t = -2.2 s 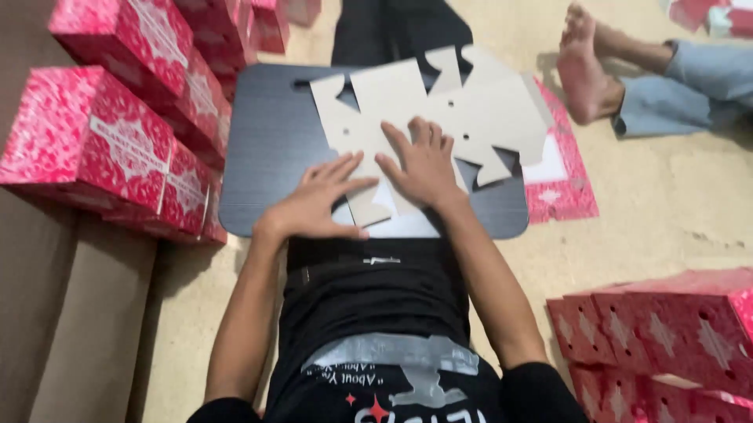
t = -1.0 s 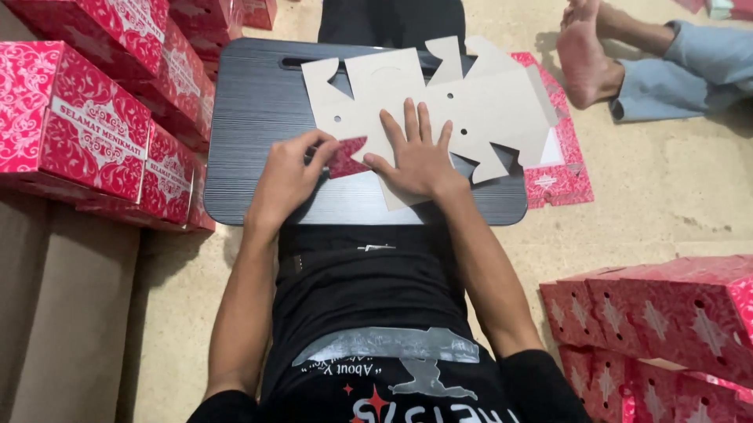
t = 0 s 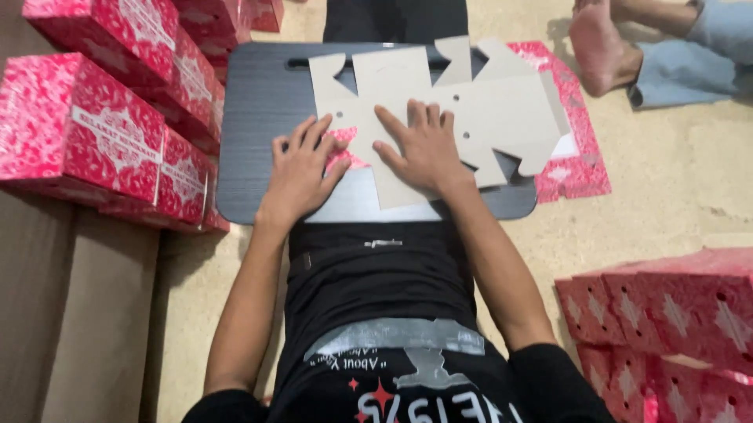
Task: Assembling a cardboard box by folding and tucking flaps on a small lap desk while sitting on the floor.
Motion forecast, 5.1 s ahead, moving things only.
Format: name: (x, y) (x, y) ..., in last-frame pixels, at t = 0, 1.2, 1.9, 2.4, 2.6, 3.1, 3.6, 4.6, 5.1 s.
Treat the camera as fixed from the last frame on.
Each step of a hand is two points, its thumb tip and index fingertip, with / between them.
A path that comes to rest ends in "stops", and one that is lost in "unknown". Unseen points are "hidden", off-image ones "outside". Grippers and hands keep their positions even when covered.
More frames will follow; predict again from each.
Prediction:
pink patterned cardboard box blank: (431, 115) (436, 112) (432, 129) (435, 118) (436, 123) (437, 130) (440, 119) (437, 122) (434, 123)
left hand: (351, 164)/(342, 151) (338, 152)/(342, 136) (338, 154)/(340, 144) (341, 153)/(341, 149) (342, 153)/(341, 150) (340, 153)/(343, 138) (346, 154)/(347, 129) (338, 167)/(343, 145) (336, 174)/(339, 151)
right hand: (376, 145)/(377, 111) (369, 146)/(390, 78) (374, 140)/(383, 109) (362, 161)/(354, 150) (358, 165)/(354, 162) (352, 175)/(354, 158) (359, 181)/(369, 171) (342, 174)/(363, 115) (345, 167)/(361, 120)

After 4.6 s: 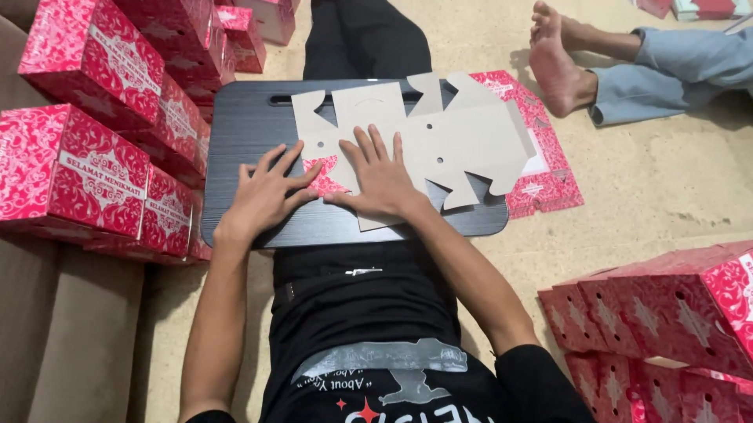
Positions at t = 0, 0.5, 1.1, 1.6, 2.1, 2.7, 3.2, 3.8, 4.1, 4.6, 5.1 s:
left hand: (319, 193)/(322, 172) (316, 200)/(319, 178) (315, 203)/(317, 175) (292, 179)/(284, 133) (324, 89)/(317, 91) (330, 163)/(326, 128) (332, 162)/(326, 130) (328, 157)/(312, 126) stops
right hand: (322, 199)/(341, 143) (325, 192)/(339, 149) (329, 194)/(339, 150) (331, 182)/(339, 150) (326, 209)/(336, 155) (321, 210)/(334, 147) (329, 187)/(325, 156) (336, 166)/(320, 140) (337, 161)/(325, 136) stops

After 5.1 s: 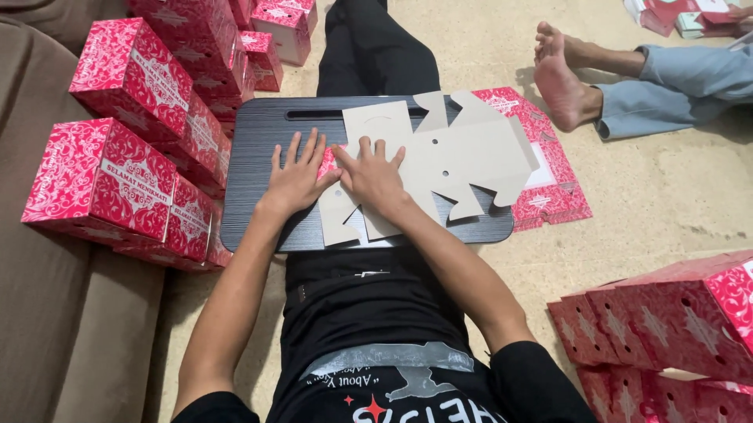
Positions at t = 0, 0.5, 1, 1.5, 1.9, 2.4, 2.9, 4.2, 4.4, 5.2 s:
pink patterned cardboard box blank: (416, 161) (417, 162) (419, 160) (413, 159) (400, 160) (398, 167) (396, 161) (395, 149) (397, 152) (398, 144)
left hand: (342, 168)/(324, 138) (344, 169)/(325, 139) (348, 171)/(325, 139) (335, 150)/(321, 151) (310, 137)/(295, 103) (391, 251)/(393, 209) (372, 189)/(352, 159) (365, 167)/(352, 153) (363, 166)/(350, 154) (356, 172)/(352, 157)
right hand: (345, 168)/(335, 147) (343, 165)/(335, 146) (348, 164)/(349, 149) (437, 197)/(435, 165) (432, 223)/(426, 201) (436, 220)/(428, 202) (452, 204)/(438, 194) (442, 168)/(434, 141) (445, 175)/(436, 154) (419, 166)/(416, 134)

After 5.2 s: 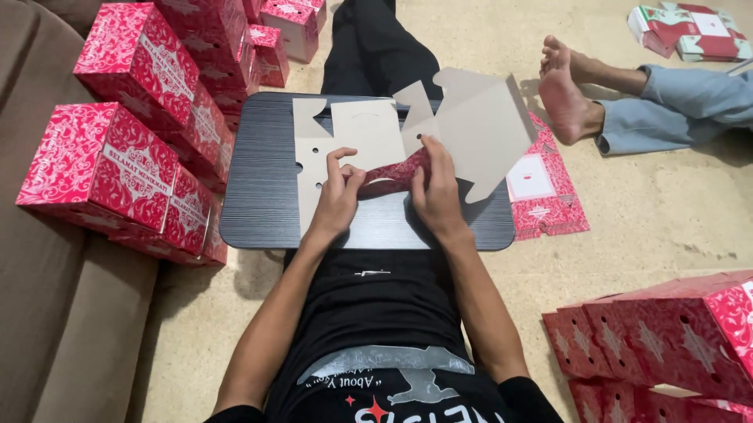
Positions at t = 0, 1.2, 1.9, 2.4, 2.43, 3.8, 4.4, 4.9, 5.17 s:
pink patterned cardboard box blank: (402, 147) (399, 145) (377, 147) (403, 125) (402, 123) (396, 128) (389, 129) stops
left hand: (359, 174)/(355, 157) (373, 177)/(363, 165) (380, 179)/(377, 174) (396, 146)/(395, 142) (395, 148)/(394, 144) (376, 163)/(372, 137) (306, 203)/(308, 186) (343, 161)/(336, 161) (352, 161)/(346, 162)
right hand: (422, 170)/(421, 138) (412, 169)/(398, 148) (399, 176)/(378, 157) (408, 141)/(397, 125) (405, 143)/(395, 130) (407, 154)/(393, 145) (410, 155)/(397, 148) (406, 156)/(393, 152) (408, 158)/(390, 152)

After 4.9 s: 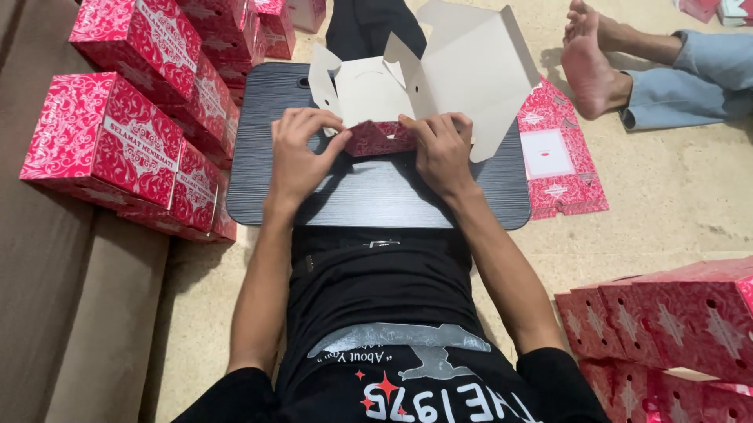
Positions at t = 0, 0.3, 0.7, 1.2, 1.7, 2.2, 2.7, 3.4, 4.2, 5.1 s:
pink patterned cardboard box blank: (400, 100) (400, 99) (401, 100) (399, 100) (397, 102) (400, 102) (402, 98) (387, 99) (375, 139) (405, 142)
left hand: (351, 133)/(344, 133) (361, 133)/(355, 134) (364, 139)/(363, 132) (360, 137)/(357, 138) (361, 138)/(360, 139) (372, 147)/(379, 137) (377, 146)/(381, 138) (403, 144)/(401, 129) (401, 133)/(397, 123) (405, 197)/(384, 185)
right hand: (418, 129)/(404, 123) (420, 130)/(401, 124) (418, 132)/(400, 125) (418, 132)/(397, 127) (419, 131)/(396, 126) (418, 131)/(396, 127) (421, 136)/(400, 130) (401, 146)/(402, 138) (426, 123)/(430, 112) (414, 206)/(418, 201)

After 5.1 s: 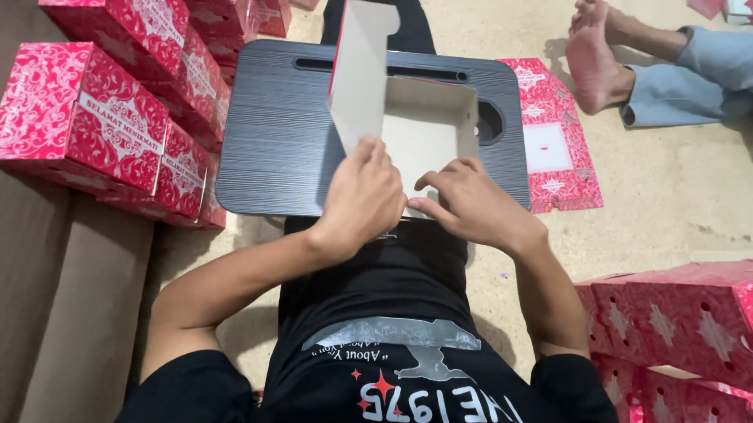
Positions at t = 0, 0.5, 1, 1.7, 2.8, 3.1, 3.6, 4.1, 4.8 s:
pink patterned cardboard box blank: (406, 132) (396, 130) (375, 129) (372, 113) (371, 97) (368, 95) (371, 93) (365, 92) (364, 93)
left hand: (403, 189)/(382, 176) (370, 195)/(369, 171) (368, 187)/(357, 169) (375, 170)/(363, 162) (359, 132)/(366, 127) (358, 128)/(373, 117) (366, 129)/(372, 118) (373, 118)/(357, 122) (376, 118)/(368, 120)
right hand: (413, 200)/(418, 194) (447, 192)/(434, 185) (416, 216)/(419, 183) (416, 174)/(413, 158) (428, 143)/(407, 121) (423, 130)/(419, 120) (413, 120)/(411, 103) (413, 115)/(411, 85) (420, 130)/(388, 102)

